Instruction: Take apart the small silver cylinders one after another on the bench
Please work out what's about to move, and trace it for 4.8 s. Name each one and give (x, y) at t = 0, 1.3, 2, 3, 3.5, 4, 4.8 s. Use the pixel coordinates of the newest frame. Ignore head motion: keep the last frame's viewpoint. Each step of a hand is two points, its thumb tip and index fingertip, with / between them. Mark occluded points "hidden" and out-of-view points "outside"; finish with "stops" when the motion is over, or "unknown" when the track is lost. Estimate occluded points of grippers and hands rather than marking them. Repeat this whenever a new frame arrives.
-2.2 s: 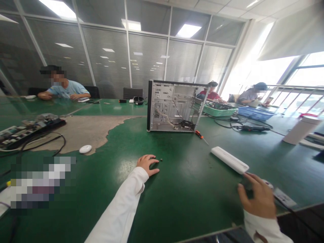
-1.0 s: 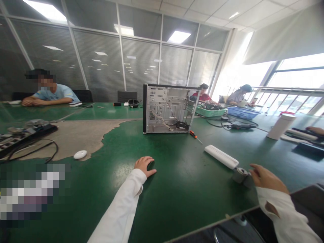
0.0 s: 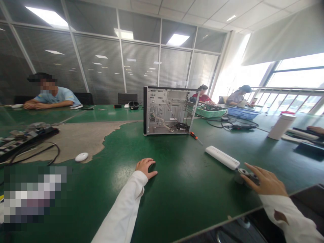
small silver cylinder: (253, 180) (154, 162) (153, 164) (155, 161) (155, 160) (156, 162) (159, 161)
right hand: (245, 176)/(247, 165) (159, 171)/(156, 154) (158, 167)/(155, 162) (160, 165)/(156, 156) (158, 172)/(158, 153) (157, 168)/(158, 158) (161, 163)/(157, 162)

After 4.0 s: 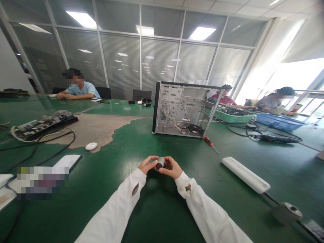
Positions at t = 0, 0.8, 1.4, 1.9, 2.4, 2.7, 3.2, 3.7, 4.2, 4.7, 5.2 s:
left hand: (157, 161)/(158, 158) (159, 165)/(160, 160) (158, 163)/(158, 164) (158, 162)/(158, 162) (158, 162)/(159, 161) (161, 167)/(159, 164) (157, 162)/(155, 160) (156, 165)/(160, 160) (160, 171)/(161, 162) stops
right hand: (160, 171)/(163, 160) (165, 166)/(161, 164) (168, 157)/(159, 170) (167, 158)/(160, 166) (160, 169)/(167, 156) (159, 168)/(165, 157) (162, 166)/(164, 153) (164, 162)/(165, 156) (165, 164)/(168, 154) (162, 171)/(161, 157) (164, 173)/(159, 160)

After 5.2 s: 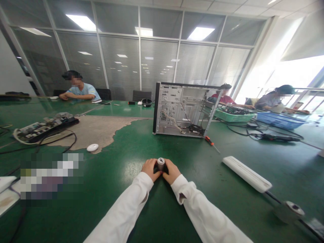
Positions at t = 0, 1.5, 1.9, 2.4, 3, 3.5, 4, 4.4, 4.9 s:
right hand: (166, 173)/(160, 161) (166, 165)/(162, 162) (168, 161)/(166, 160) (173, 166)/(171, 162) (181, 162)/(178, 157) (181, 162)/(178, 157) (173, 163)/(172, 153) (177, 172)/(172, 161) (233, 167)/(236, 159)

